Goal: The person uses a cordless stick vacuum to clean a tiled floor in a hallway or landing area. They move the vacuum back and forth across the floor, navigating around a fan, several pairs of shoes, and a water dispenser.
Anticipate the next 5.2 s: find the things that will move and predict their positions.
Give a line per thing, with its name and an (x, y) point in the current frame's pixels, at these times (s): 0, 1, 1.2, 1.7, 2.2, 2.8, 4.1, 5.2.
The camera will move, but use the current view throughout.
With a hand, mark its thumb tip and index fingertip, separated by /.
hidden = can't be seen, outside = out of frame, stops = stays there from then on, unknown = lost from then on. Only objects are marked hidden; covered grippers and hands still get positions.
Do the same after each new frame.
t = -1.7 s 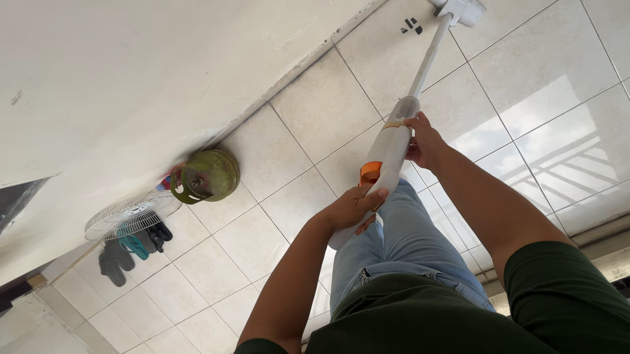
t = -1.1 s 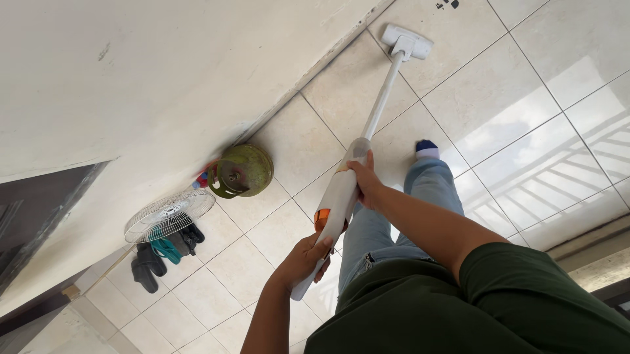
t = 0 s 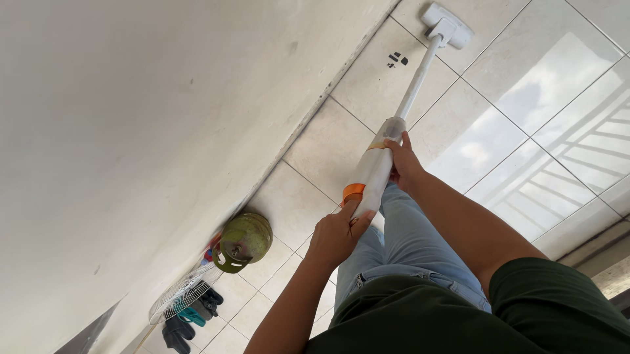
white cordless stick vacuum: (388, 136) (421, 51) (411, 63) (317, 214) (302, 255) (334, 258) (517, 19) outside
left hand: (371, 213)/(359, 205) (411, 122)/(400, 144) (406, 133)/(395, 154) (294, 293)/(298, 299) (278, 337)/(283, 338) (304, 330)/(306, 334) (505, 84)/(479, 107) outside
right hand: (386, 141)/(406, 133) (414, 64)/(436, 58) (409, 75)/(428, 65) (311, 217)/(334, 199) (298, 253)/(320, 233) (320, 272)/(347, 248) (497, 56)/(491, 64) outside

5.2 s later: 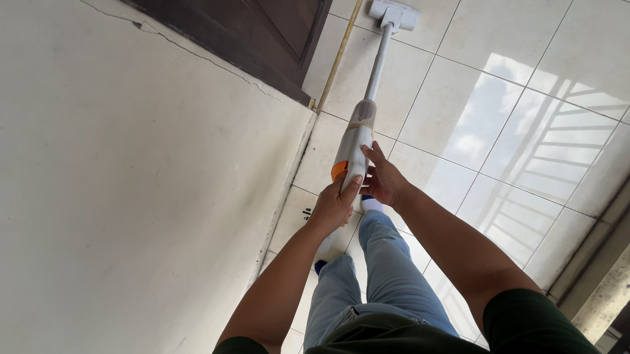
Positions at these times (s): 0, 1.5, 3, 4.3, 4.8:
white cordless stick vacuum: (362, 118) (285, 324) outside outside outside
left hand: (359, 177)/(358, 183) outside outside outside outside
right hand: (363, 147)/(372, 143) (291, 325)/(302, 305) outside/(299, 341) outside outside

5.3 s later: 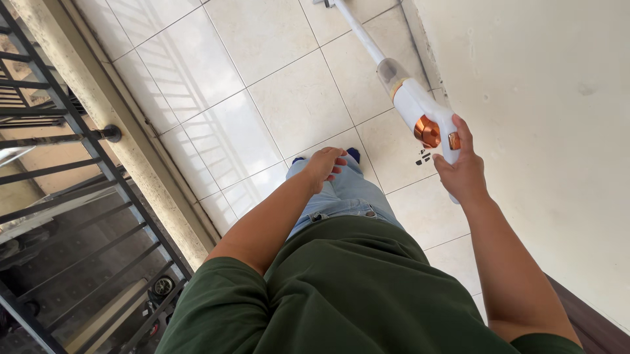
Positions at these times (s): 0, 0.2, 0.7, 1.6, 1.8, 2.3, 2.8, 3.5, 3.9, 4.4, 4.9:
white cordless stick vacuum: (394, 78) (365, 71) (346, 172) (350, 271) (324, 253) (307, 276) (177, 244) (217, 274) (175, 250) (322, 327) (335, 297)
left hand: (338, 151)/(344, 155) (322, 155)/(328, 158) (287, 188)/(293, 189) (307, 242)/(312, 240) (317, 254)/(322, 251) (287, 272)/(292, 267) (232, 271)/(239, 267) (226, 286)/(237, 266) (200, 256)/(201, 239) outside/(325, 316) (360, 316)/(335, 280)
right hand: (436, 159)/(458, 117) (406, 155)/(425, 113) (402, 259)/(419, 223) (416, 350)/(417, 321) (391, 314)/(389, 286) (375, 331)/(369, 298) (239, 279)/(223, 251) (259, 353)/(266, 320) (209, 316)/(209, 284) outside outside/(369, 339)

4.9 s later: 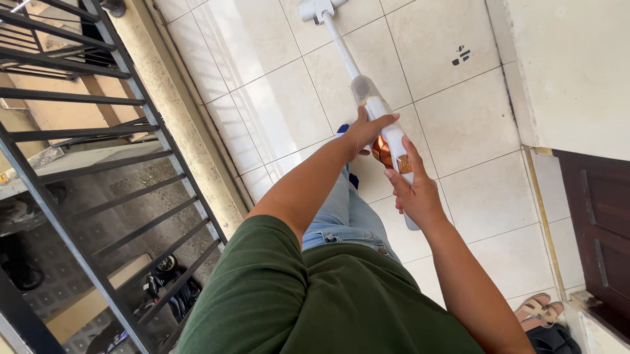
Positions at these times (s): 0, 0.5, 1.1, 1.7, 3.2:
white cordless stick vacuum: (367, 95) (430, 76) (502, 36) (569, 90) (479, 175)
left hand: (398, 121)/(362, 111) (466, 113)/(423, 99) (535, 81)/(496, 65) (594, 125)/(577, 122) (559, 237)/(547, 195)
right hand: (390, 177)/(410, 143) (466, 165)/(491, 138) (541, 124)/(579, 101) (612, 192)/outside (583, 257)/(589, 215)

